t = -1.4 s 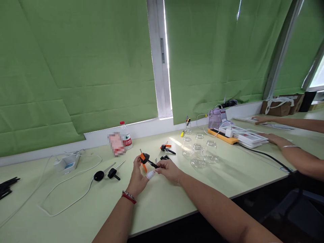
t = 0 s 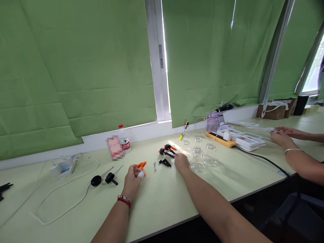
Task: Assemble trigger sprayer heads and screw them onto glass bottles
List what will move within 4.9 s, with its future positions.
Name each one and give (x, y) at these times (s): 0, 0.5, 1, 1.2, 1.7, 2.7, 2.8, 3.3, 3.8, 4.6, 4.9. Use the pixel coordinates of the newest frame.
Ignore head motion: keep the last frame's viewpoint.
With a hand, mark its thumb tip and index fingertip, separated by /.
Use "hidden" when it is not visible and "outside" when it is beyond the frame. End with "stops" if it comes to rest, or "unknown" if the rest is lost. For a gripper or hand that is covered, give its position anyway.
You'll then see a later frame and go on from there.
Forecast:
black sprayer body with tube: (111, 178) (111, 178) (111, 178) (111, 178) (111, 178) (113, 176) (113, 176) (116, 170) (132, 170) (142, 174) (142, 172)
orange trigger lever: (143, 169) (143, 169) (143, 169) (143, 169) (143, 169) (144, 169) (144, 169) (148, 161) (160, 150) (155, 164) (154, 165)
left hand: (143, 171)/(139, 166) (140, 173)/(137, 168) (140, 173)/(137, 169) (140, 174)/(137, 169) (119, 170)/(116, 167) (118, 176)/(113, 173) (118, 176)/(114, 174) (120, 169)/(114, 166) (137, 170)/(136, 165) (146, 176)/(144, 166) (146, 175)/(146, 167)
right hand: (175, 155)/(175, 158) (172, 155)/(173, 159) (173, 155)/(173, 153) (174, 156)/(173, 154) (163, 164)/(159, 160) (147, 178)/(148, 177) (148, 178)/(148, 177) (155, 164)/(150, 166) (165, 152)/(165, 151) (164, 168)/(161, 165) (162, 173)/(159, 168)

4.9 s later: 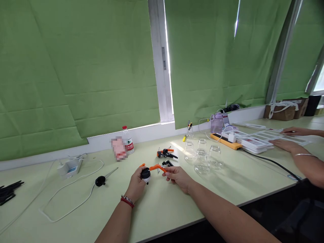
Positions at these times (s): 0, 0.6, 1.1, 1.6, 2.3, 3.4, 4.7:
black sprayer body with tube: (145, 173) (147, 175) (149, 178) (149, 180) (148, 183) (140, 176) (142, 175)
orange trigger lever: (157, 167) (157, 170) (156, 173) (155, 176) (155, 178) (149, 169) (151, 169)
left hand: (150, 176)/(149, 168) (152, 181)/(152, 168) (156, 183)/(155, 171) (156, 188)/(157, 173) (150, 173)/(156, 173) (139, 166)/(143, 167) (141, 166)/(145, 168)
right hand: (166, 174)/(162, 169) (164, 177)/(161, 173) (163, 181)/(160, 176) (163, 185)/(160, 179) (162, 186)/(158, 180) (163, 173)/(160, 174) (151, 198)/(150, 199)

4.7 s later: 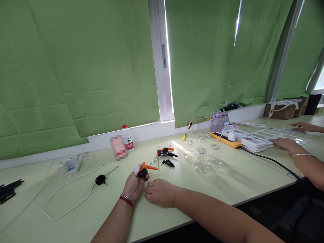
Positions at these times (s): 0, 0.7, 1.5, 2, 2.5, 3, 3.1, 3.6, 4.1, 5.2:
black sprayer body with tube: (143, 173) (150, 178) (149, 179) (150, 178) (151, 180) (153, 183) (153, 183) (149, 176) (148, 176) (142, 172)
orange trigger lever: (151, 167) hidden hidden hidden hidden hidden hidden (154, 170) (153, 169) (145, 163)
black nozzle piece: (170, 163) (170, 163) (170, 163) (170, 163) (170, 163) (170, 163) (170, 163) (170, 163) (171, 161) (157, 174)
left hand: (141, 165)/(145, 167) (147, 168)/(152, 169) (148, 169)/(152, 168) (147, 168)/(152, 167) (152, 171)/(156, 170) (156, 180)/(157, 171) (156, 180)/(157, 171) (154, 175)/(154, 172) (153, 174)/(153, 170) (146, 168)/(146, 167)
right hand: (151, 197)/(151, 197) (153, 164)/(149, 165) (151, 171)/(147, 173) (150, 181)/(146, 176) (150, 179)/(145, 176) (153, 180)/(145, 182) (154, 182)/(145, 182) (172, 158)/(171, 160) (175, 163)/(174, 163) (162, 176)/(161, 175)

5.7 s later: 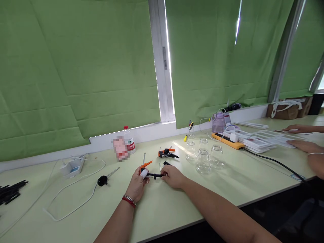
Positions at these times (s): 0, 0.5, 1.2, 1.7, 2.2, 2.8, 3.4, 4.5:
black sprayer body with tube: (144, 173) (144, 172) (145, 173) (144, 171) (147, 170) (150, 168) (150, 169) (154, 175)
black nozzle piece: (158, 175) (157, 176) (157, 177) (155, 177) (152, 175) (155, 178) (158, 183) (159, 185)
left hand: (148, 169)/(148, 167) (151, 174)/(148, 166) (151, 177)/(148, 165) (146, 169)/(140, 162) unknown
right hand: (163, 178)/(162, 176) (162, 178)/(161, 178) (163, 180)/(157, 180) (162, 180)/(151, 174) (155, 181)/(150, 177) (155, 179)/(152, 181) (156, 180)/(154, 183) (156, 181)/(154, 183)

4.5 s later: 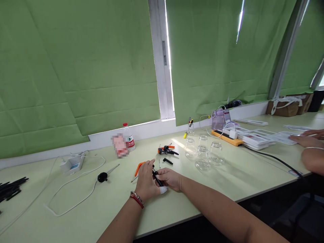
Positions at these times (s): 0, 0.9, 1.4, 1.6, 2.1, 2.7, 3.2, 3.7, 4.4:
left hand: (163, 186)/(156, 160) (163, 186)/(156, 163) (162, 185)/(157, 163) (162, 186)/(156, 163) (161, 187)/(156, 163) (163, 190)/(156, 165) (165, 193)/(158, 169) stops
right hand: (156, 177)/(153, 180) (156, 177)/(153, 180) (156, 177)/(153, 179) (157, 179)/(152, 179) (170, 167)/(162, 162) (167, 168)/(163, 164) (168, 168)/(166, 171) (168, 172)/(166, 173) (161, 178)/(158, 176)

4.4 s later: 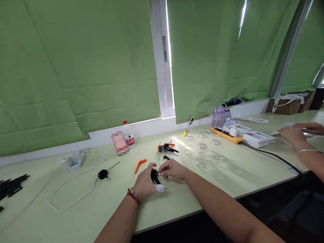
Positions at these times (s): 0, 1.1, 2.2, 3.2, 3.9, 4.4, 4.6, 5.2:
right hand: (161, 175)/(158, 173) (159, 179)/(157, 178) (161, 178)/(154, 179) (162, 179)/(154, 180) (161, 179)/(154, 180) (159, 179)/(156, 181) (159, 179)/(154, 180) (158, 179)/(156, 182)

